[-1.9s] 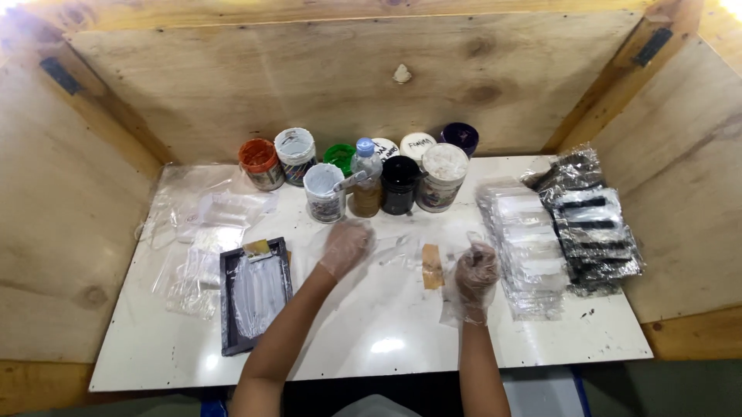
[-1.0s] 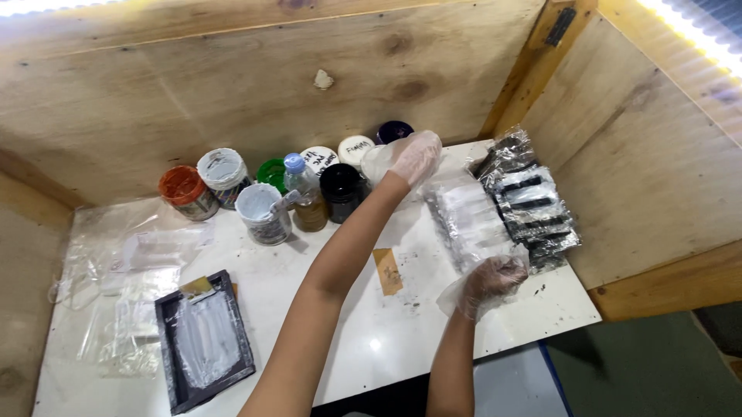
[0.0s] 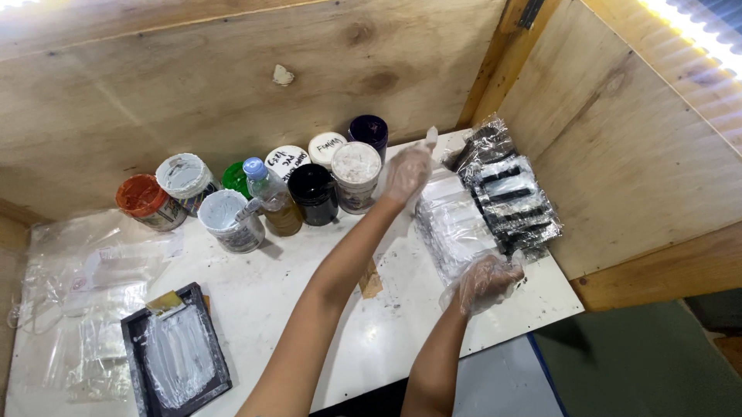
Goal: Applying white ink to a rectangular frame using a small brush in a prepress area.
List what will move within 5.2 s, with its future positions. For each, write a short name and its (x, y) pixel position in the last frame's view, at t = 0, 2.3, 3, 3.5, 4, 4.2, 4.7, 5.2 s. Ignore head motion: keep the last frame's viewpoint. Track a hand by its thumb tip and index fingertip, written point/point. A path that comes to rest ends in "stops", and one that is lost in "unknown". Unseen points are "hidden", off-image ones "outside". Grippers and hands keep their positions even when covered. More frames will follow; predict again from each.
dark rectangular screen-printing frame: (176, 353) (311, 319) (379, 269) (405, 262) (399, 265) stops
small yellow squeegee: (165, 302) (313, 269) (372, 226) (392, 221) (387, 224) stops
left hand: (431, 156)/(428, 150) (280, 337)/(288, 347) (365, 303)/(351, 278) (377, 274)/(385, 269) (322, 276)/(282, 252) (294, 277)/(236, 271) (284, 288)/(219, 279) (210, 307)/(208, 281)
right hand: (502, 262)/(514, 260) (427, 253)/(426, 248) (441, 251)/(449, 252) (398, 256)/(395, 260) (336, 283)/(339, 283) (299, 332)/(302, 319) (296, 353)/(294, 348) (289, 317)/(289, 304)

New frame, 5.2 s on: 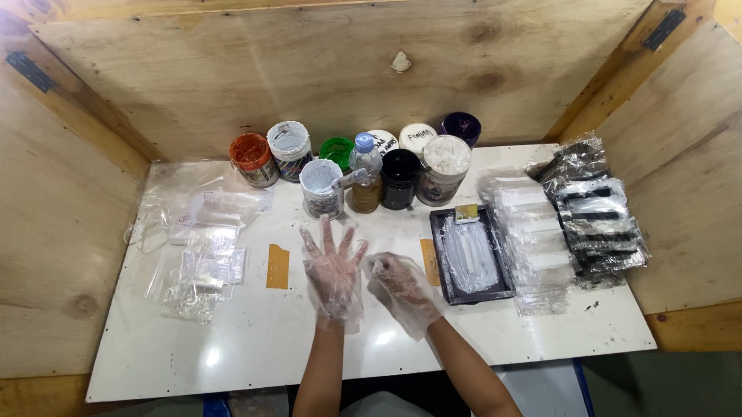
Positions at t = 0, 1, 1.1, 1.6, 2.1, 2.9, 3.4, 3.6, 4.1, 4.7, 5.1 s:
blank clear plastic sheet: hidden hidden hidden hidden hidden (208, 257) (210, 250) (209, 251) (287, 264) (329, 267) (341, 299)
left hand: (301, 249)/(299, 228) (306, 255)/(303, 223) (321, 244)/(301, 220) (362, 251)/(328, 225) (325, 252)/(316, 223) (237, 244)/(238, 248) (245, 240)/(245, 243) (243, 241)/(239, 241) (256, 235)/(241, 237) (305, 235)/(314, 244) (317, 255)/(332, 254)
right hand: (369, 272)/(368, 262) (369, 296)/(369, 302) (369, 287)/(370, 295) (355, 303)/(358, 301) (360, 293)/(362, 297) (368, 255)/(367, 272) (373, 255)/(366, 266) (379, 254)/(373, 245) (349, 280)/(375, 234) (344, 274)/(369, 226) (333, 308)/(342, 238)

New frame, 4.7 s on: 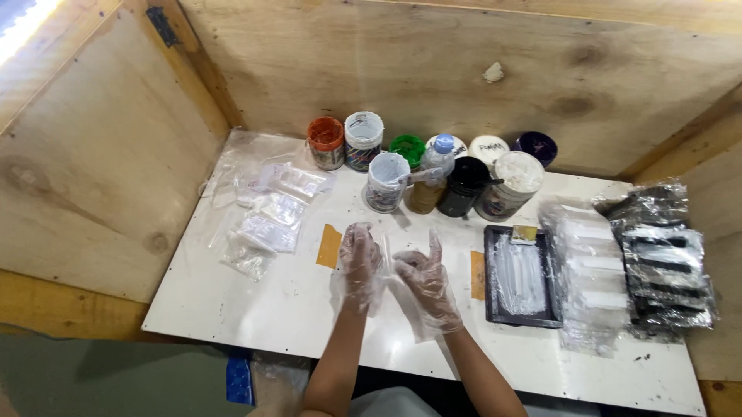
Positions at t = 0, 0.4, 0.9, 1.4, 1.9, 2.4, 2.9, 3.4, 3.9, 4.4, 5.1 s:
blank clear plastic sheet: (380, 261) (387, 293) (378, 288) (377, 279) (379, 301) (411, 289) (403, 276) (395, 261) (398, 259) (397, 266) (404, 273)
left hand: (365, 225)/(372, 236) (373, 246)/(386, 249) (331, 243)/(340, 243) (345, 267)/(335, 241) (365, 278)/(349, 233) (415, 305)/(415, 281) (370, 283)/(366, 279) (339, 249)/(334, 246) (352, 264)/(348, 259) (345, 280)/(348, 276) (358, 267)/(340, 262)
right hand: (393, 270)/(425, 230) (379, 300)/(397, 236) (408, 278)/(415, 235) (425, 259)/(437, 228) (413, 268)/(424, 231) (421, 273)/(423, 241) (445, 255)/(456, 233) (452, 246)/(463, 228) (458, 248)/(465, 231) (463, 237)/(458, 243) (450, 267)/(453, 246)

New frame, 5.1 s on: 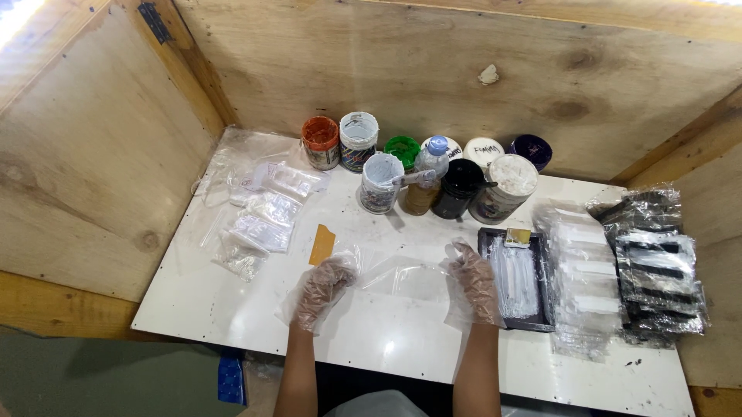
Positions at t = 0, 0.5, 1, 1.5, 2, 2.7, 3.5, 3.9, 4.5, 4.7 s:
blank clear plastic sheet: (400, 272) (398, 277) (398, 277) (394, 275) (406, 272) (404, 270) (407, 267) (408, 260) (407, 267) (416, 272)
left hand: (353, 267)/(335, 261) (340, 281)/(334, 264) (332, 273)/(335, 261) (334, 272)/(336, 261) (337, 276)/(331, 264) (336, 277)/(333, 262) (378, 280)/(379, 257) (361, 282)/(360, 254) (362, 276)/(340, 245) (399, 288)/(377, 246)
right hand: (446, 267)/(450, 246) (450, 262)/(455, 242) (448, 262)/(454, 241) (454, 243)/(472, 223) (383, 288)/(378, 262) (404, 307)/(415, 273) (381, 294)/(398, 259) (399, 286)/(425, 254) (412, 272)/(441, 241) (460, 258)/(488, 240)

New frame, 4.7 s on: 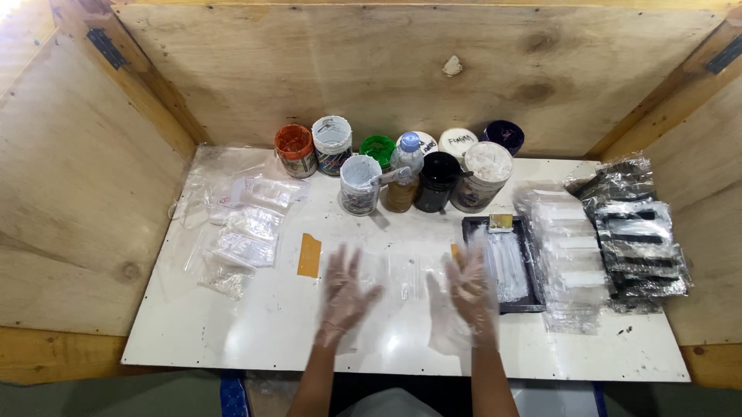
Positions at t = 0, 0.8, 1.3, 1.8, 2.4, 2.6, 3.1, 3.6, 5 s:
dark rectangular screen-printing frame: (503, 264) (495, 264) (495, 265) (496, 273) (452, 272) (434, 272) (430, 277) (429, 276) (437, 278)
small yellow squeegee: (501, 222) (499, 223) (499, 222) (501, 229) (459, 226) (439, 227) (434, 234) (434, 234) (440, 248)
left hand: (386, 289)/(360, 250) (491, 336)/(488, 288) (492, 328)/(478, 283) (486, 322)/(481, 295) (435, 320)/(429, 297) (423, 326)/(415, 298) (418, 330)/(412, 303) (415, 329)/(410, 299) (409, 311)/(407, 273)
right hand: (440, 252)/(466, 231) (530, 260)/(535, 252) (529, 256)/(535, 249) (537, 261)/(528, 274) (488, 265)/(483, 271) (467, 267)/(465, 263) (460, 275)/(461, 268) (458, 274)/(459, 265) (445, 254)/(439, 248)

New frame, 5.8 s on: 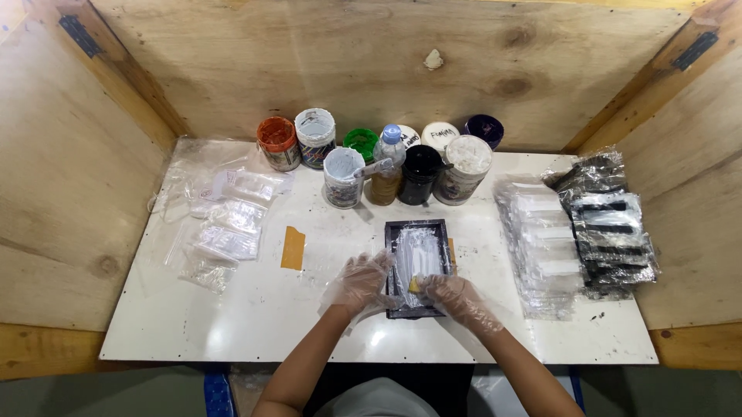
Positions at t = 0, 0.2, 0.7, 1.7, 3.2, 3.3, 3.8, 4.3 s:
small yellow squeegee: (420, 284) (424, 294) (420, 245) (432, 297) (418, 225) stops
left hand: (389, 290)/(392, 266) (393, 296)/(391, 264) (400, 304)/(389, 264) (401, 306)/(390, 261) (400, 309)/(387, 262) (400, 307)/(387, 264) (397, 306)/(384, 263) (399, 288)/(381, 249)
right hand: (426, 289)/(425, 295) (430, 293)/(434, 294) (423, 258)/(424, 249) (451, 285)/(453, 289) (419, 222)/(421, 214) (420, 222)/(420, 211) (443, 229)/(455, 213) (436, 269)/(446, 252)

